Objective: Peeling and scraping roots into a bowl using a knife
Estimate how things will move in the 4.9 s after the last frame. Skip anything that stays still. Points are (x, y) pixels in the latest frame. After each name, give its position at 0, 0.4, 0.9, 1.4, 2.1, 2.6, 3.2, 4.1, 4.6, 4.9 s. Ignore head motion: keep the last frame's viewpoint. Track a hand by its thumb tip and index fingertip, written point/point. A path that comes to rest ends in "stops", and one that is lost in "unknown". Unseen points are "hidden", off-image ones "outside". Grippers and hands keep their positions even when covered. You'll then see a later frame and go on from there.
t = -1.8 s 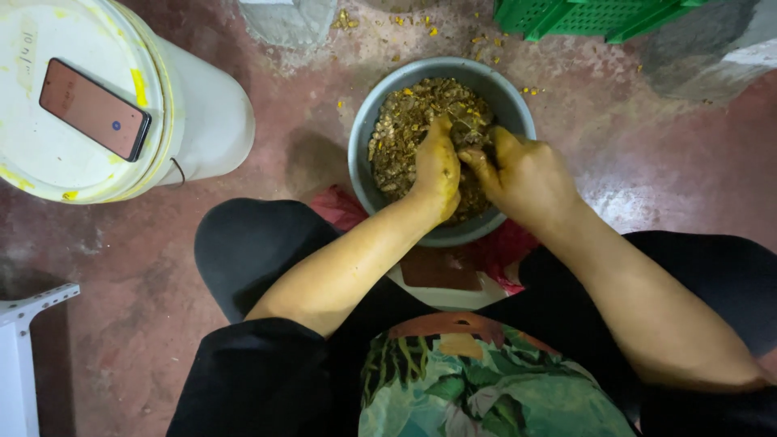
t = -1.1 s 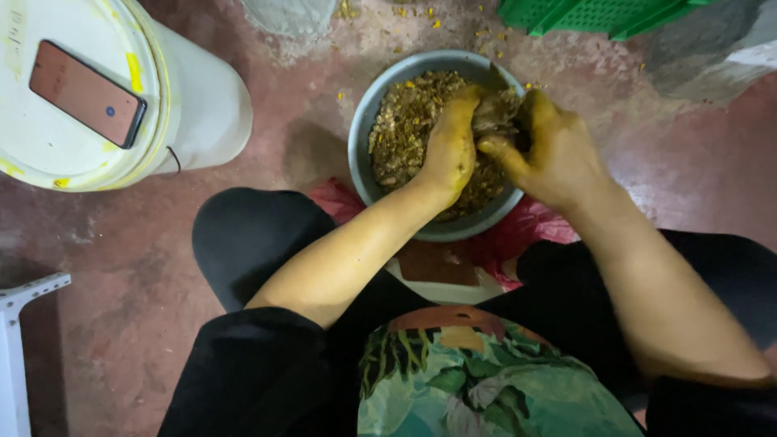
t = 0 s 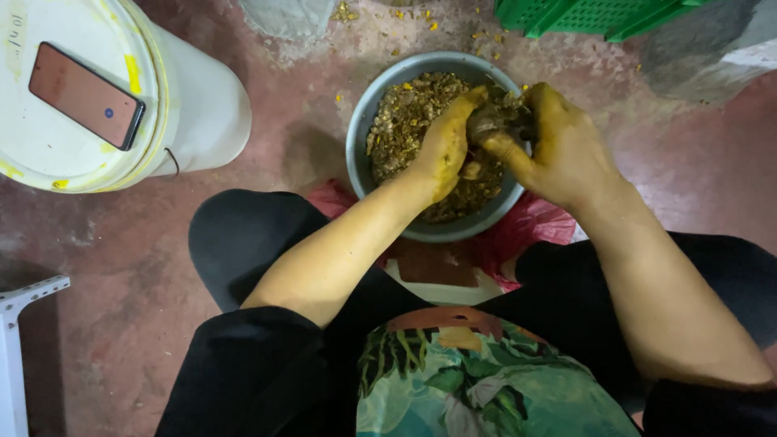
turmeric root: (487, 124) (484, 127) (473, 126) (474, 129) (484, 119) (467, 106) (478, 101) (523, 191) (505, 212) (459, 150)
kitchen knife: (515, 125) (511, 126) (495, 132) (488, 135) (507, 123) (497, 130) (509, 166) (578, 125) (573, 169) (509, 100)
left hand: (485, 88)/(496, 107) (473, 98)/(489, 99) (467, 94)/(479, 113) (466, 101)/(479, 119) (474, 96)/(485, 110) (461, 77)/(473, 98) (470, 59)/(501, 86) (564, 217)/(574, 173) (538, 240)/(517, 218) (503, 179)/(494, 163)
right hand: (487, 138)/(526, 110) (483, 147)/(521, 121) (481, 141)/(508, 128) (476, 152)/(501, 137) (481, 136)/(514, 118) (484, 145)/(495, 134) (494, 188)/(505, 106) (562, 112)/(542, 99) (760, 16)/(704, 73) (559, 148)/(552, 154)

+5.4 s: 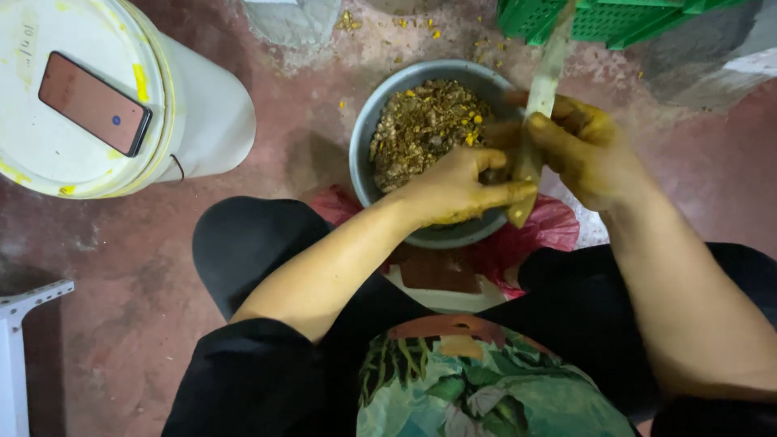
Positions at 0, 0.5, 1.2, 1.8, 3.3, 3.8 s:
turmeric root: (493, 170) (461, 122) (466, 121) (468, 118) (475, 142) (455, 123)
kitchen knife: (538, 115) (547, 102) (469, 154) (469, 149) (503, 134) (471, 158)
left hand: (531, 189)/(521, 191) (455, 77)/(473, 120) (454, 78)/(471, 89) (449, 95)/(461, 93) (450, 95)/(464, 111) (446, 78)/(462, 105)
right hand: (534, 124)/(509, 100) (553, 124)/(531, 97) (486, 181)/(492, 115) (480, 171)/(474, 119) (503, 134)/(492, 161) (485, 184)/(493, 118)

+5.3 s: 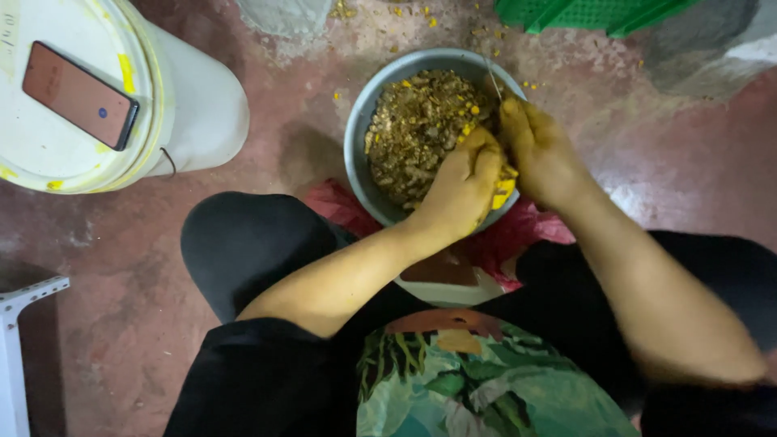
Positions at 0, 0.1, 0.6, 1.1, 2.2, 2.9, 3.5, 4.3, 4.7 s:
turmeric root: (503, 185) (481, 160) (453, 125) (504, 189) (498, 179) (459, 112) (453, 137) (440, 128) (461, 138)
kitchen knife: (499, 95) (487, 116) (473, 144) (512, 90) (496, 95) (471, 142) (451, 140) (489, 132) (455, 164)
left hand: (495, 150)/(498, 159) (474, 121)/(480, 127) (451, 74)/(467, 105) (513, 176)/(505, 190) (494, 152)/(502, 156) (439, 96)/(446, 103) (444, 119)/(462, 141) (436, 82)/(441, 123) (450, 109)/(462, 125)
right hand: (474, 139)/(476, 128) (491, 124)/(484, 131) (484, 166)/(496, 166) (525, 95)/(513, 139) (500, 104)/(506, 120) (484, 162)/(497, 167) (470, 153)/(477, 154) (508, 153)/(504, 161) (466, 183)/(485, 169)

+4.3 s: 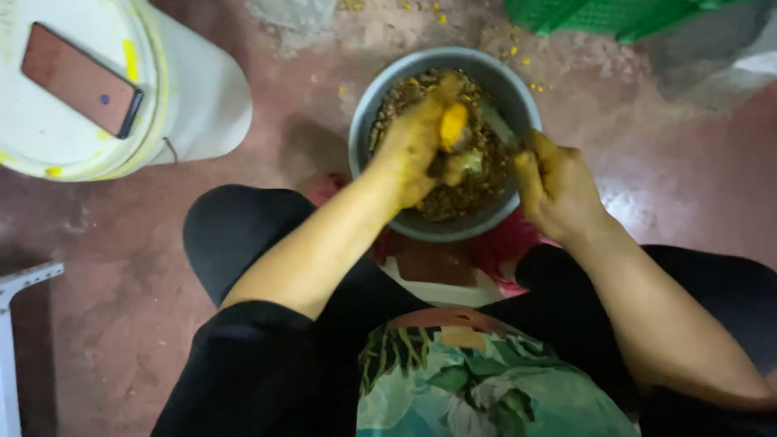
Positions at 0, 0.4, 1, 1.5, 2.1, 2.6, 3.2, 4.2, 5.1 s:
turmeric root: (454, 126) (473, 137) (441, 142) (469, 140) (467, 159) (465, 141) (466, 147) (452, 147) (472, 141)
kitchen knife: (503, 131) (467, 162) (522, 112) (463, 164) (521, 105) (463, 166) (459, 168) (500, 127) (470, 157)
left hand: (452, 78)/(455, 121) (464, 106)/(474, 123) (435, 91)/(442, 116) (454, 112)/(465, 139) (464, 116)/(467, 144) (457, 103)/(465, 134) (461, 121)/(473, 140) (460, 101)/(465, 136) (466, 115)/(464, 108)
right hand: (522, 154)/(517, 161) (478, 183)/(496, 169) (533, 136)/(538, 148) (470, 182)/(496, 176) (498, 154)/(516, 151) (475, 185)/(493, 173) (471, 186)/(490, 179) (514, 145)/(519, 147) (481, 177)/(509, 167)

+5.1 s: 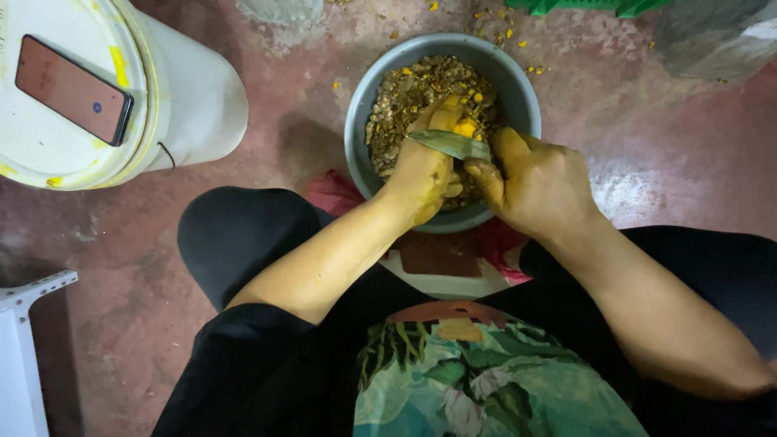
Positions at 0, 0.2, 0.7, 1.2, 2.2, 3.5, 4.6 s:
turmeric root: (466, 130) (448, 147) (474, 141) (494, 137) (509, 199) stops
kitchen knife: (463, 147) (463, 153) (464, 167) (540, 93) (491, 175) (489, 182) (490, 184)
left hand: (458, 104)/(458, 97) (442, 102)/(445, 118) (473, 112)/(476, 112) (489, 121)/(475, 119) (348, 48)/(324, 32) (376, 29)/outside (387, 28)/outside
right hand: (474, 167)/(503, 155) (554, 89)/(561, 103) (480, 186)/(493, 166) (482, 143)/(506, 118) (511, 208)/(513, 192) (506, 203)/(510, 188) (508, 206)/(509, 185)

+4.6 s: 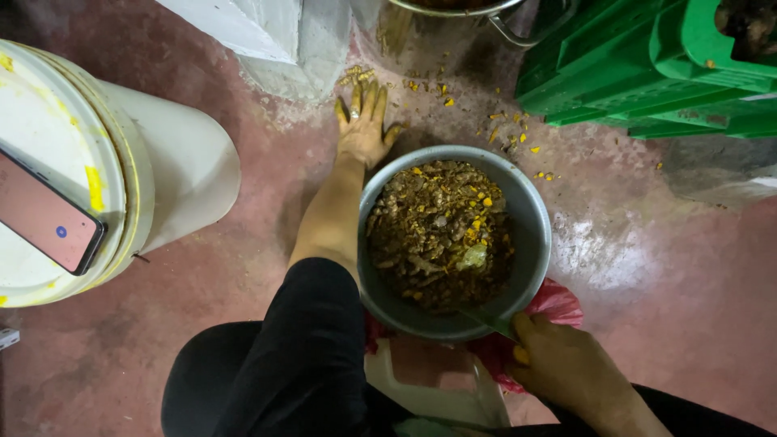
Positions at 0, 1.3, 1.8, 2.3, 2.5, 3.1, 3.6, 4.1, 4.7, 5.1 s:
turmeric root: (521, 354) (568, 361) (506, 346) (499, 356) (516, 357) (507, 368) (510, 416) (496, 335) (488, 317) (490, 318)
kitchen knife: (498, 324) (618, 366) (553, 387) (501, 380) (510, 370) (519, 399) (539, 405) (503, 402) (493, 401) (498, 395)
left hand: (399, 129)/(385, 84) (551, 341)/(564, 331) (489, 327)/(506, 321) (478, 339)/(524, 334) (494, 353)/(528, 327) (494, 379)/(512, 352) outside/(525, 370) (468, 351)/(462, 297) (458, 313)/(473, 277) (459, 337)/(456, 281)
right hand: (517, 357)/(518, 329) (553, 395)/(580, 336) (576, 409)/(556, 368) (515, 407)/(538, 343) (524, 400)/(551, 333) (531, 433)/(542, 367) (550, 434)/(553, 371) (518, 433)/(533, 362) (510, 433)/(523, 360) (511, 424)/(526, 361)

